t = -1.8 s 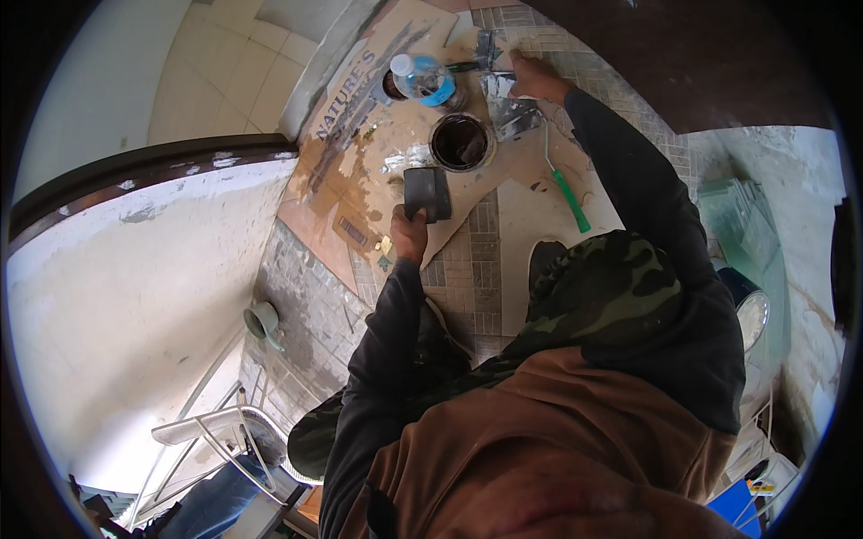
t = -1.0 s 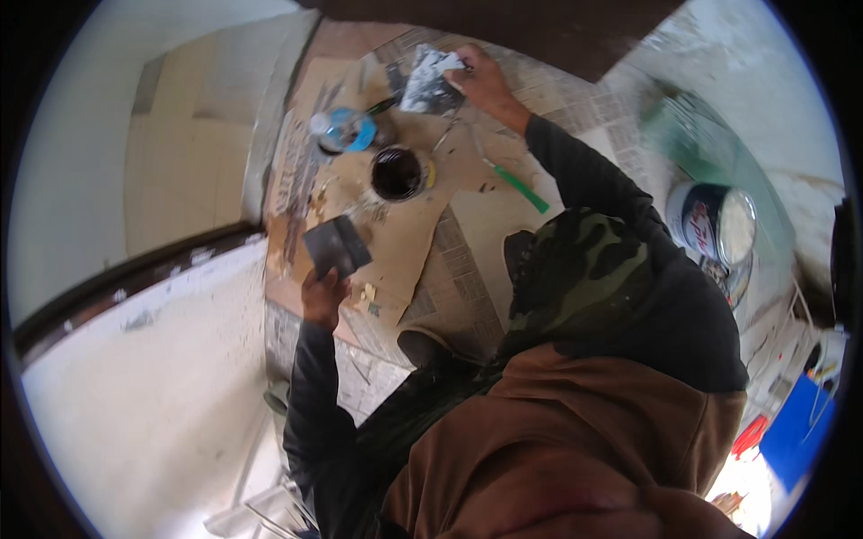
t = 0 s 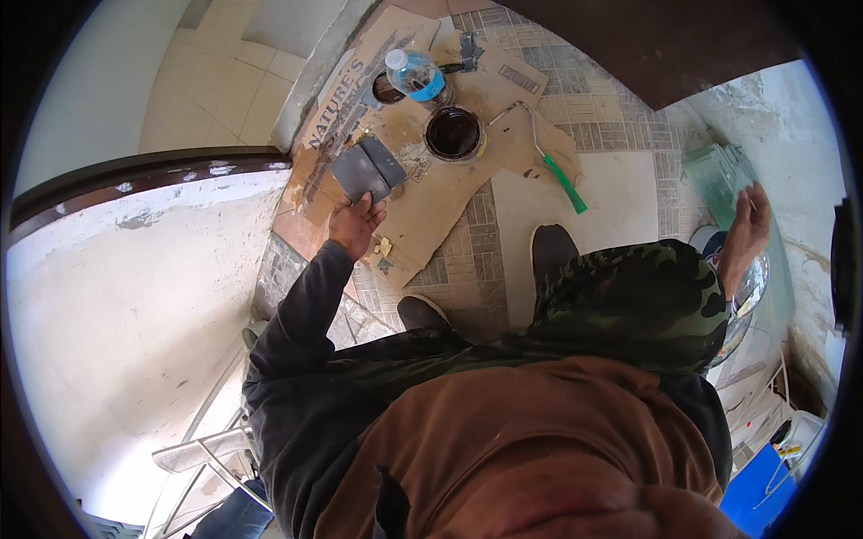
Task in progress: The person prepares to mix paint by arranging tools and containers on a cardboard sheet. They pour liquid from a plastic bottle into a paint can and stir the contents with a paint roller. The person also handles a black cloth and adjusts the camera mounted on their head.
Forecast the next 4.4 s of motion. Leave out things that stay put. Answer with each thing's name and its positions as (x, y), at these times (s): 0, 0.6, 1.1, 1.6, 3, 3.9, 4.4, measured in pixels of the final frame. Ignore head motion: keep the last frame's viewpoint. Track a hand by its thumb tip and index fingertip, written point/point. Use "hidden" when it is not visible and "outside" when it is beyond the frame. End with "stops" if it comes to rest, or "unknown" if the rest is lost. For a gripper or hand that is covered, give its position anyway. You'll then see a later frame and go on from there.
stack of dark gray scraper blades: (367, 170) (504, 111) (491, 34) (464, 16) (757, 269) stops
left hand: (367, 196)/(365, 191) (496, 184)/(486, 167) (456, 319)/(451, 273) (459, 327)/(453, 278) (398, 293)/(396, 248) (391, 107)/(381, 92) (390, 185)/(379, 182)
right hand: (745, 193)/(752, 181) (514, 133)/(511, 114) (493, 39)/(500, 39) (466, 29)/(477, 19) (702, 167)/(716, 155) (554, 172)/(559, 152) (551, 164)/(558, 152)

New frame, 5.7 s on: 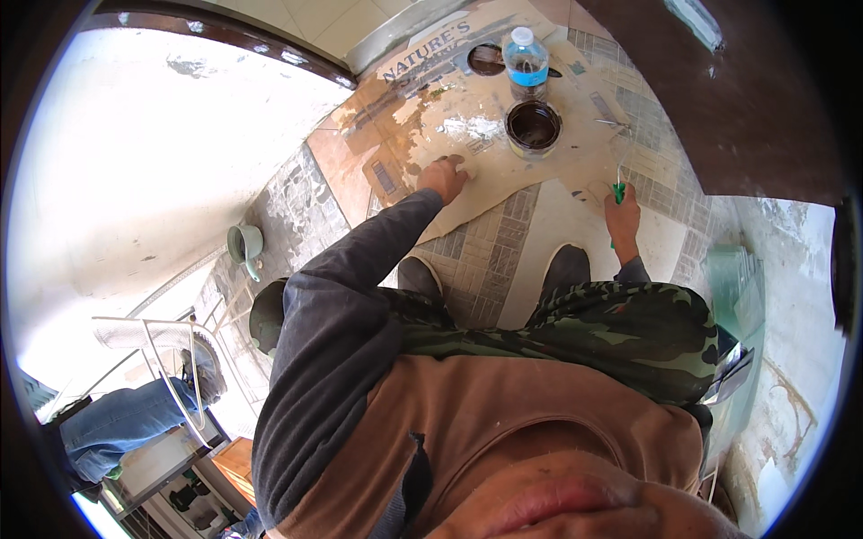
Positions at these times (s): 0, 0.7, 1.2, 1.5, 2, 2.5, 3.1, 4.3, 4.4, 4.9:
green-handled paint roller: (619, 187) (610, 190) (611, 191) (612, 189) (618, 133) (588, 120) stops
cut plastic bottle with blue label: (526, 61) (526, 61) (526, 61) (529, 60) (497, 46) (487, 47) (490, 47) (524, 47) stops
small beige wad: (465, 171) (476, 186) stops
left hand: (464, 174)/(459, 160) (460, 140)/(453, 126) (508, 59)/(490, 26) (528, 46)/(517, 22) (467, 23)/(467, 19) (454, 32)/(457, 26) (454, 33)/(453, 27) (446, 96)/(449, 97) (477, 128)/(477, 127) (549, 74)/(552, 65)
right hand: (612, 195)/(619, 183) (606, 206)/(615, 186) (605, 206)/(613, 188) (604, 203)/(613, 184) (607, 149)/(612, 119) (584, 141)/(578, 113) (589, 146)/(582, 112) (593, 129)/(583, 105) stops

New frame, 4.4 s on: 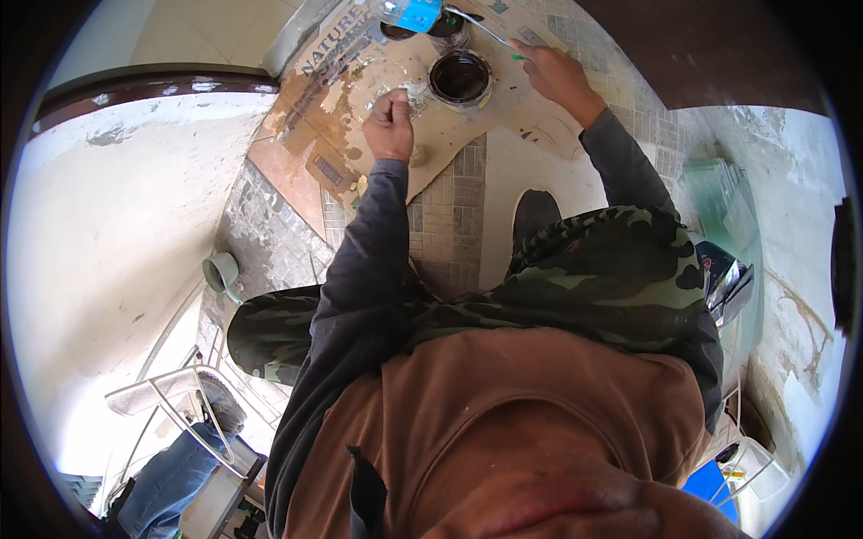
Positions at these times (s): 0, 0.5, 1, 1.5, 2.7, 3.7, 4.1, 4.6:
green-handled paint roller: (516, 51) (515, 53) (513, 55) (509, 53) (508, 52) (507, 61) (515, 82) (515, 88)
left hand: (401, 96)/(403, 95) (459, 20)/(460, 10) outside outside outside outside outside (249, 48)/outside
right hand: (527, 64)/(512, 42) (525, 67)/(512, 45) (528, 74)/(512, 48) (524, 77)/(511, 50) (527, 77)/(511, 51) (522, 80)/(507, 52) (524, 91)/(518, 53) (558, 113)/(561, 83)

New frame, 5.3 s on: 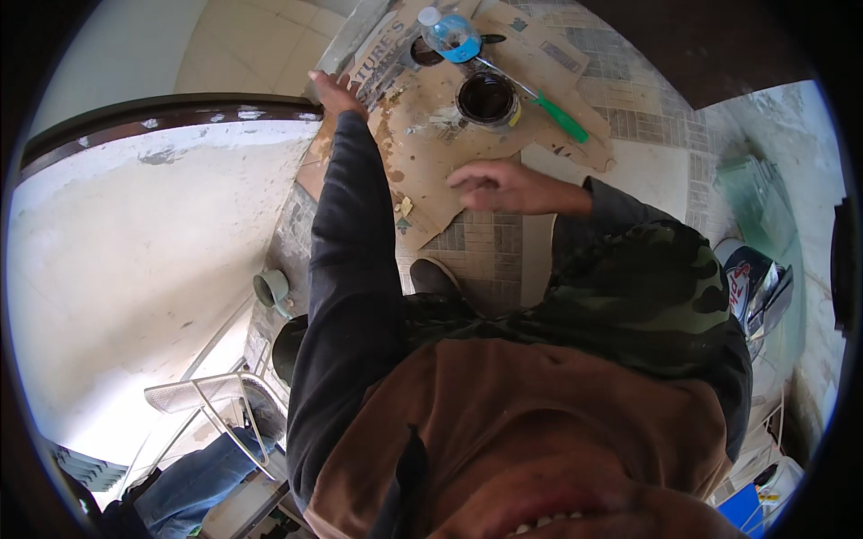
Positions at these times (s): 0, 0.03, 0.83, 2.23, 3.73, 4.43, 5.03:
left hand: (310, 76)/(323, 73) (315, 72)/(324, 71) (294, 75)/(307, 65) (326, 71)/(324, 67) outside outside unknown
right hand: (467, 206)/(455, 184) (453, 223)/(439, 197) (391, 322)/(406, 330) (534, 160)/(516, 145) (750, 447)/(761, 451) (778, 459)/(779, 464) unknown

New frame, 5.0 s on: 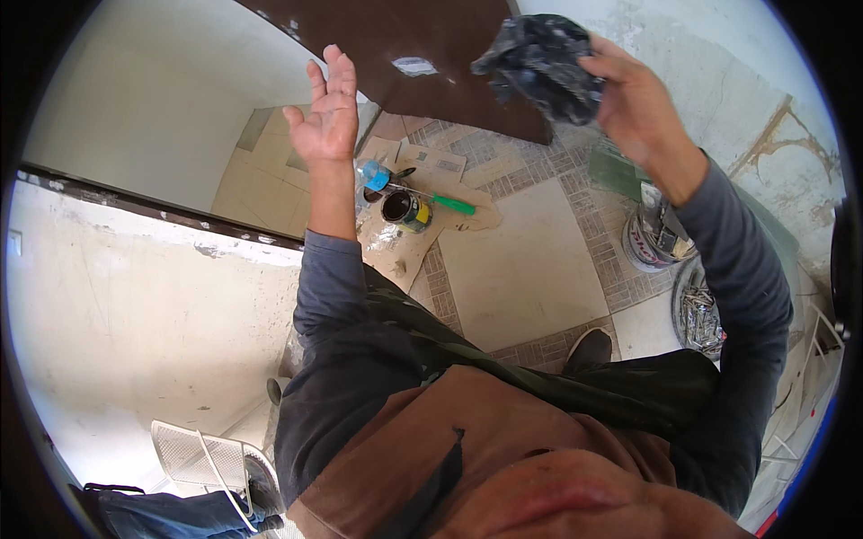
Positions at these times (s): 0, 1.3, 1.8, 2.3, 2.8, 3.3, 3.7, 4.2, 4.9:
crumpled black cloth: (546, 67) (357, 209) (444, 149) (525, 162) (491, 175) (504, 168) (472, 155) (352, 204) (344, 215)
left hand: (286, 107)/(308, 65) (271, 178)/(308, 136) (272, 169)/(281, 149) (298, 177)/(292, 168) (310, 184)/(307, 176) (299, 187)/(302, 181) (276, 209)/(295, 176) (294, 191)/(326, 166) (259, 171)/(261, 159)
right hand: (590, 62)/(563, 36) (360, 185)/(358, 198) (443, 142)/(448, 135) (521, 175)/(525, 170) (502, 184)/(500, 179) (511, 184)/(506, 180) (482, 137)/(478, 139) (359, 186)/(367, 179) (270, 185)/(260, 164)

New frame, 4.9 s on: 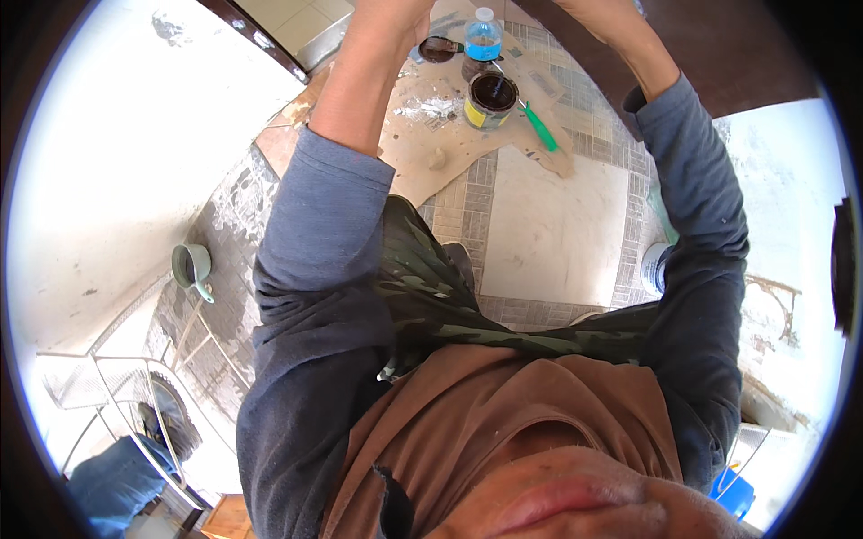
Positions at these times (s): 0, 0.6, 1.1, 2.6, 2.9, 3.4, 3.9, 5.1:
green-handled paint roller: (527, 110) (527, 110) (522, 113) (543, 86) (544, 84) (541, 85) (545, 79) (543, 90)
cut plastic bottle with blue label: (483, 36) (483, 36) (483, 36) (434, 40) (437, 40) (436, 44) (450, 32) (433, 61)
crumpled black cloth: (487, 77) (425, 68) (424, 114) (437, 123) stops
left hand: outside (428, 61)/(421, 50) (425, 108)/(412, 86) (419, 30)/(411, 24) (426, 33)/(411, 23) (432, 39)/(408, 32) (435, 41)/(415, 34) (410, 46)/(417, 55)
right hand: outside (556, 99)/(551, 67) (528, 127)/(525, 109) (547, 96)/(547, 89) (548, 95)/(546, 87) (547, 94)/(541, 92) (553, 90)/(547, 88) (548, 99)/(546, 101)

